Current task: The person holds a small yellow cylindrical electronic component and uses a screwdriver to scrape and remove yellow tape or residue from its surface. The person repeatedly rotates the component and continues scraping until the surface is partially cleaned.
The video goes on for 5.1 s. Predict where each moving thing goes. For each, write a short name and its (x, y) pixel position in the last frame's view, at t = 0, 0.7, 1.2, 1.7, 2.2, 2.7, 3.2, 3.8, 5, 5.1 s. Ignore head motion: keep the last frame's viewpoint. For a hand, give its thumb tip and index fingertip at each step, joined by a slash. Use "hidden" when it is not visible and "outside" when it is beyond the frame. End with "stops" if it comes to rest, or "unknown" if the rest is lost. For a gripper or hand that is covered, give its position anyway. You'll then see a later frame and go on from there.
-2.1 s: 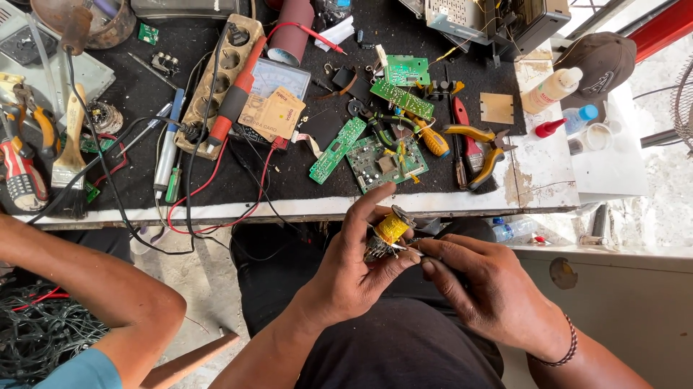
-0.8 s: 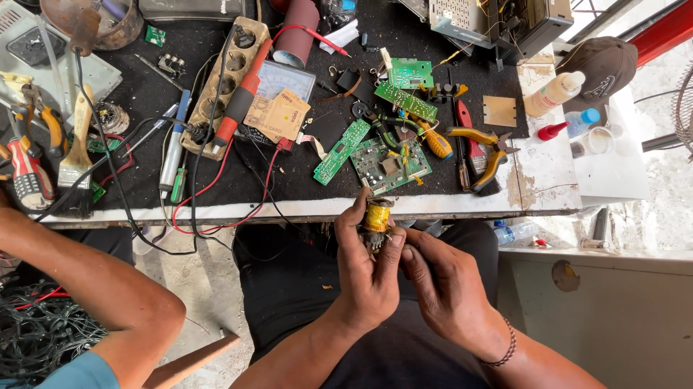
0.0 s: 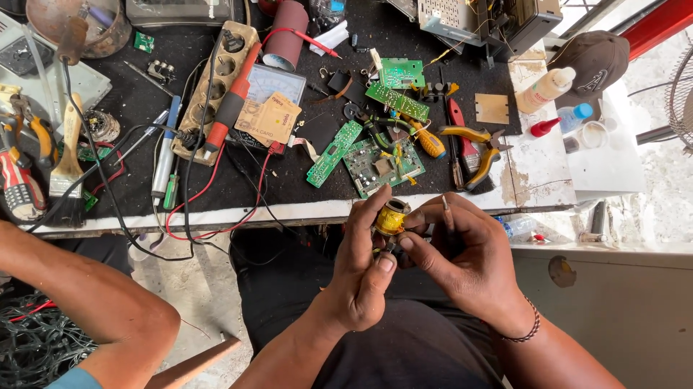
small yellow-taped transformer coil: (390, 221) (395, 228) (379, 212) (388, 225) (393, 235) (400, 243) (396, 235) (393, 231) (393, 216) (391, 219)
dark-handled metal screwdriver: (449, 225) (438, 214) (444, 234) (423, 250) (421, 262) (426, 267) (422, 261) (422, 260) (419, 246) (417, 248)
left hand: (384, 257)/(384, 194) (384, 247)/(395, 197) (353, 217)/(382, 178) (383, 250)/(396, 190) (406, 264)/(406, 201) (411, 276)/(427, 212) (410, 265)/(419, 203) (408, 262)/(416, 199) (411, 240)/(400, 177) (408, 243)/(397, 180)
right hand: (404, 237)/(408, 229) (413, 232)/(417, 244) (434, 244)/(426, 260) (432, 265)/(412, 240) (438, 276)/(404, 244) (441, 281)/(408, 253) (444, 272)/(404, 244) (445, 272)/(404, 241) (427, 259)/(404, 218) (424, 263)/(403, 219)

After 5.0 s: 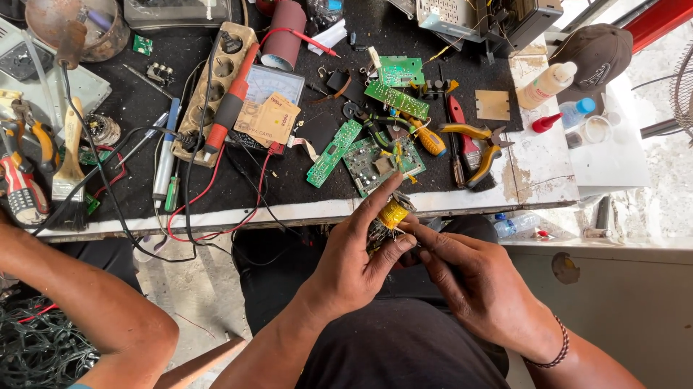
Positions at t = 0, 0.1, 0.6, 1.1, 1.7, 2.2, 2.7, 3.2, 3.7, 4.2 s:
small yellow-taped transformer coil: (391, 215) (389, 218) (386, 231) (381, 223) (379, 222) (388, 226) (386, 230) (381, 217) (382, 210) (400, 211)
dark-handled metal screwdriver: (418, 245) (416, 248) (420, 263) (415, 253) (428, 241) (418, 255) (418, 258) (413, 251) (444, 247) (473, 239)
left hand: (410, 239)/(398, 176) (407, 242)/(394, 180) (409, 272)/(410, 259) (406, 251)/(403, 242) (394, 250)/(388, 180) (401, 255)/(405, 191) (407, 259)/(399, 188) (399, 241)/(390, 183) (378, 237)/(382, 170) (394, 238)/(397, 184)
right hand: (426, 259)/(403, 217) (423, 263)/(402, 218) (427, 271)/(394, 251) (417, 262)/(393, 236) (436, 256)/(418, 222) (435, 272)/(406, 239) (433, 273)/(398, 228) (417, 265)/(399, 228) (415, 258)/(407, 223) (428, 231)/(425, 218)

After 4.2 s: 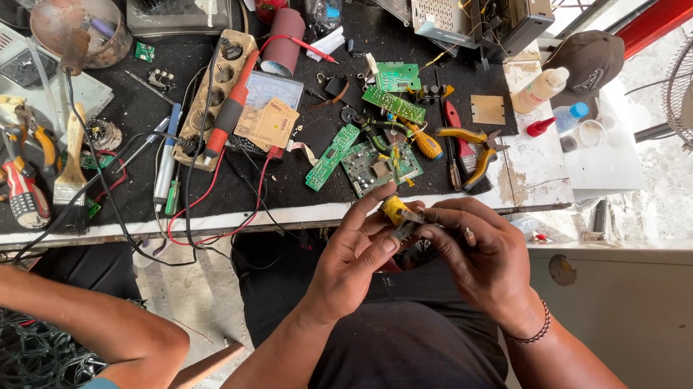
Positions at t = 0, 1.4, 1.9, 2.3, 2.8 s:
small yellow-taped transformer coil: (397, 212) (389, 225) (391, 225) (392, 224) (359, 214)
dark-handled metal screwdriver: (469, 239) (459, 232) (466, 227) (466, 221) (477, 177)
left hand: (391, 238)/(395, 186) (395, 245)/(388, 202) (391, 245)/(394, 202) (387, 247)/(398, 206) (359, 231)/(358, 198)
right hand: (425, 231)/(422, 218) (417, 224)/(403, 213) (416, 227)/(411, 221) (416, 222)/(400, 219) (455, 190)/(465, 167)

